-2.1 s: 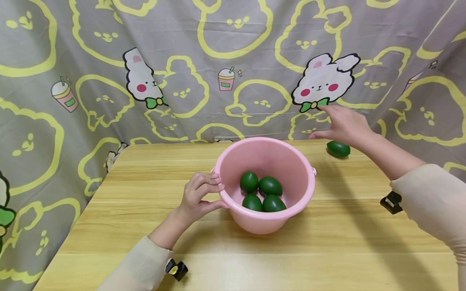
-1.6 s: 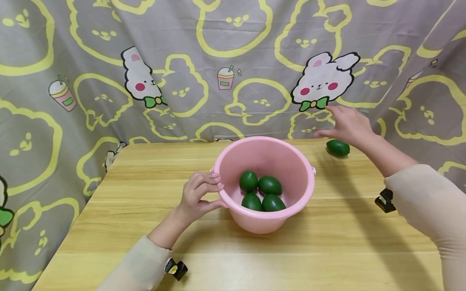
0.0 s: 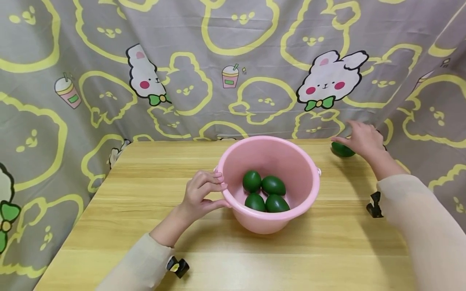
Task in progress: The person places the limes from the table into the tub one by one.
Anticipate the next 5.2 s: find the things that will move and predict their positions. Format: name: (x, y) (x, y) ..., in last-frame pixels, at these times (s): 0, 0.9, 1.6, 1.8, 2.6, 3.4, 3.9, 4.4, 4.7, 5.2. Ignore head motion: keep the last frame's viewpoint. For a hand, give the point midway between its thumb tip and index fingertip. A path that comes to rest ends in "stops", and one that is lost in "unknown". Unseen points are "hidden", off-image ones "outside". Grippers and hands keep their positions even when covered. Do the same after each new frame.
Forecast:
green lime: (343, 149) (342, 147) (342, 148) (341, 147) (343, 148) (341, 153) (341, 155) (341, 157) (341, 158) (341, 163)
right hand: (340, 129) (345, 144) (345, 144) (344, 144) (346, 146) (342, 153) (341, 155) (341, 158) (342, 159) (339, 165)

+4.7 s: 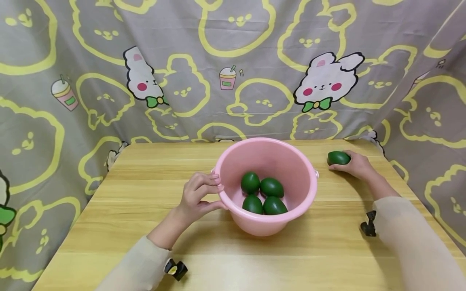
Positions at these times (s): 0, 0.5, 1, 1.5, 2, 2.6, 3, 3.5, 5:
green lime: (339, 158) (338, 164) (337, 170) (336, 175) (335, 180) (334, 187) (334, 190) (340, 188) (352, 177)
right hand: (339, 159) (337, 166) (336, 172) (335, 178) (334, 184) (333, 191) (332, 193) (338, 192) (348, 181)

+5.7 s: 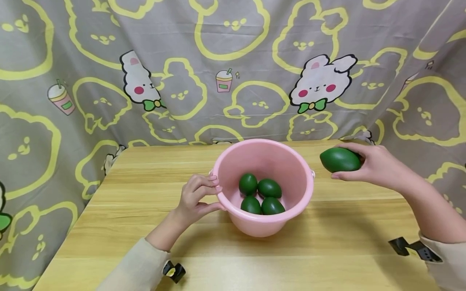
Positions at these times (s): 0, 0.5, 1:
green lime: (340, 160) (328, 156) (306, 157)
right hand: (336, 163) (323, 162) (303, 163)

